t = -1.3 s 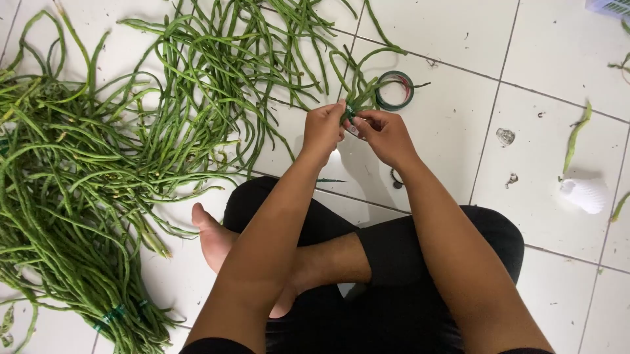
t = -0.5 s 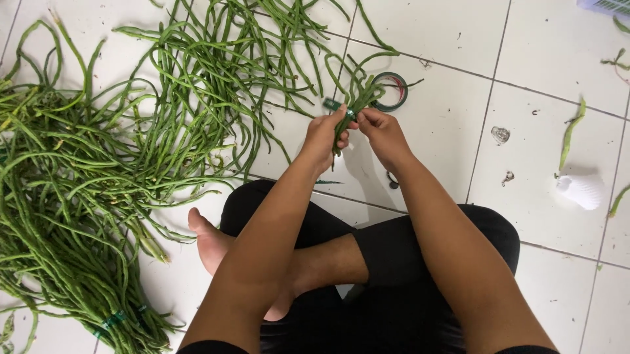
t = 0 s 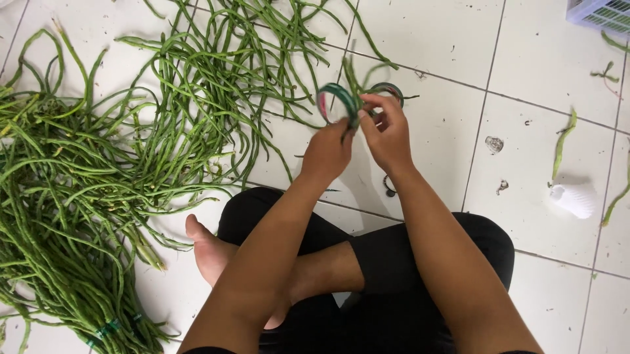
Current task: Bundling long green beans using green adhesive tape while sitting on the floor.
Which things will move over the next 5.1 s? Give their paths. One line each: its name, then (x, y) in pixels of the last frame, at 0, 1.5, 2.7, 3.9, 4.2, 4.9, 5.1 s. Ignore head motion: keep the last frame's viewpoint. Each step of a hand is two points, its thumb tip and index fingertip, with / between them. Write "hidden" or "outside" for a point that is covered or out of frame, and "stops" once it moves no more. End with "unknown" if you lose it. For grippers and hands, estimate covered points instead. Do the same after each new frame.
small bunch of long green beans: (353, 90) (350, 94) (379, 118) (385, 116) (384, 113) (379, 112) (378, 110)
green adhesive tape roll: (337, 103) (356, 136) (351, 148) (360, 156) stops
small black-handled scissors: (389, 184) (389, 184) (389, 184) (393, 162) (392, 157) (394, 157) (398, 158)
left hand: (350, 130)/(350, 134) (347, 112)/(343, 118) (365, 131)/(361, 123) (365, 131)/(363, 129) (365, 128)/(363, 128) (361, 125)/(359, 127) (361, 121)/(360, 125)
right hand: (358, 109)/(359, 96) (352, 148)/(361, 147) (347, 148)/(354, 155) (404, 167)/(404, 169) (399, 163)/(403, 167) (403, 159)/(408, 160) (402, 165)/(409, 167)

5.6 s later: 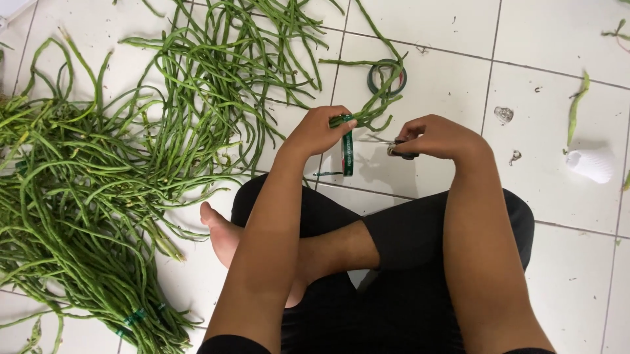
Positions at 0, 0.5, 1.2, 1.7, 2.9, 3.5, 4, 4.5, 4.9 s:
small bunch of long green beans: (371, 110) (374, 125) (374, 125) (370, 127) (348, 102) (318, 76) (104, 154) hidden hidden
green adhesive tape roll: (348, 154) (346, 170) (344, 173) (340, 179) (338, 178) (334, 171) (329, 155) (339, 148) (339, 148)
small black-handled scissors: (393, 147) (378, 150) (377, 151) (374, 155) (366, 112) stops
left hand: (348, 121)/(352, 124) (349, 140)/(351, 141) (348, 145)/(350, 145) (345, 147)/(343, 147) (325, 119)/(323, 113) (300, 93)/(319, 102) (110, 189)/(139, 178) outside (149, 287)/(115, 313)
right hand: (396, 150)/(405, 152) (386, 152)/(388, 150) (384, 156)/(383, 153) (382, 159)/(381, 157) (335, 172)/(336, 160) (336, 156)/(337, 156) (332, 141)/(332, 140) (343, 134)/(342, 132) (342, 133)/(342, 131)

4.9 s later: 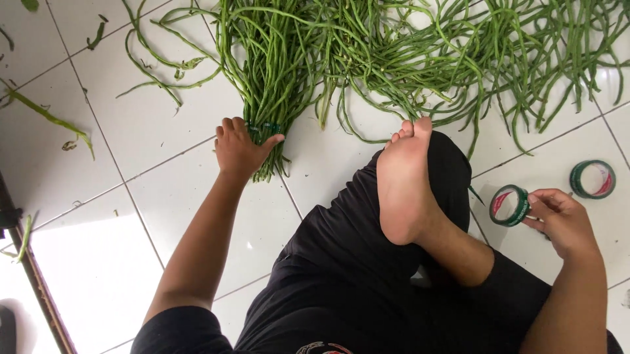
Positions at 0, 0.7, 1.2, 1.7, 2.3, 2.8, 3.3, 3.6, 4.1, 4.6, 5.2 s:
large bundle of taped long green beans: (268, 77) (261, 77) (263, 82) (263, 82) (263, 82) (265, 87) (258, 93) (262, 94) (251, 92) (262, 94) (260, 112)
left hand: (281, 137)/(240, 126) (262, 153)/(229, 122) (313, 130)/(296, 102) (383, 135)/(401, 102) (258, 126)/(193, 103) (278, 157)/(260, 149) (289, 165)/(281, 164) (294, 164)/(269, 157) (290, 158)/(272, 156) (293, 152)/(259, 147) (236, 138)/(278, 135)
right hand: (531, 200)/(530, 198) (533, 200)/(531, 196) (527, 205)/(524, 200) (523, 207)/(521, 201) (526, 198)/(533, 189) (310, 142)/(330, 124) (270, 123)/(281, 136) (259, 115)/(279, 128) (268, 126)/(284, 131) (273, 138)/(289, 142) (316, 157)/(321, 140)

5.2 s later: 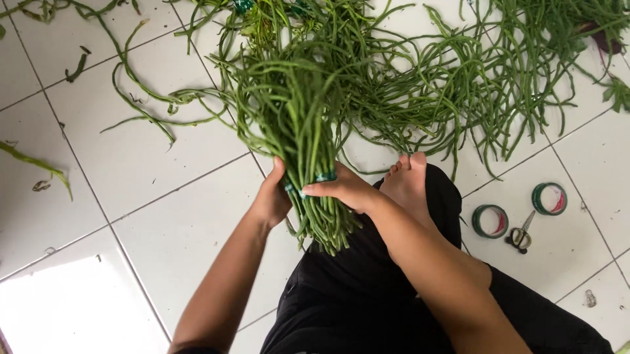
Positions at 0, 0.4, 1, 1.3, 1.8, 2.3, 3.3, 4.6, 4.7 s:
large bundle of taped long green beans: (300, 133) (403, 115) outside outside outside outside outside outside outside
left hand: (277, 154)/(302, 156) (380, 102)/(393, 75) outside outside outside outside/(603, 268) outside/(598, 261) outside outside
right hand: (345, 177)/(340, 164) (388, 178)/(373, 96) outside outside outside (555, 289)/(559, 277) (547, 281)/(546, 267) outside outside

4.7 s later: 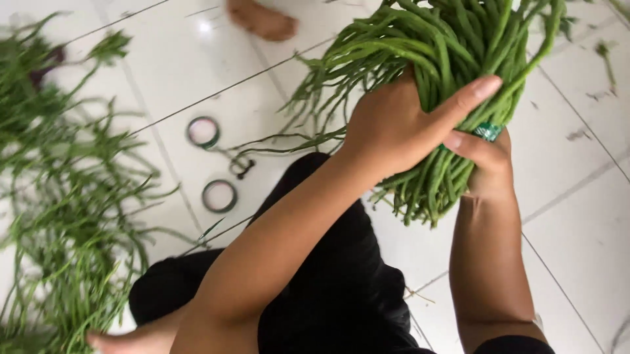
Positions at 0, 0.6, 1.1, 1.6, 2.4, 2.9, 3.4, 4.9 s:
large bundle of taped long green beans: (453, 74) (510, 74) (532, 75) (516, 100) stops
left hand: (486, 95)/(440, 125) (364, 134)/(359, 107) (295, 179)/(285, 163) (275, 184)/(267, 175) (219, 277)/(199, 266) (74, 260)/(28, 267) (127, 257)/(105, 257) (142, 223)/(137, 226)

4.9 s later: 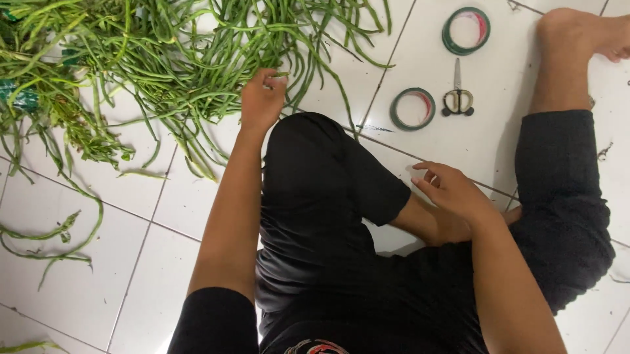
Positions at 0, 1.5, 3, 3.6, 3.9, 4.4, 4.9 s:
single long green bean: (279, 75) (431, 75) (415, 85) (460, 84) (454, 89) stops
left hand: (286, 78)/(277, 75) (441, 117)/(452, 107) (409, 75)/(417, 85) (417, 40)/(395, 22) (338, 59)/(313, 59) (332, 54)/(308, 58) (302, 64)/(274, 60)
right hand: (416, 182)/(414, 171) (472, 144)/(443, 140) (438, 152)/(423, 153) (428, 149)/(422, 138) (432, 145)/(429, 133) (433, 143)/(428, 137) (429, 144)/(423, 142)

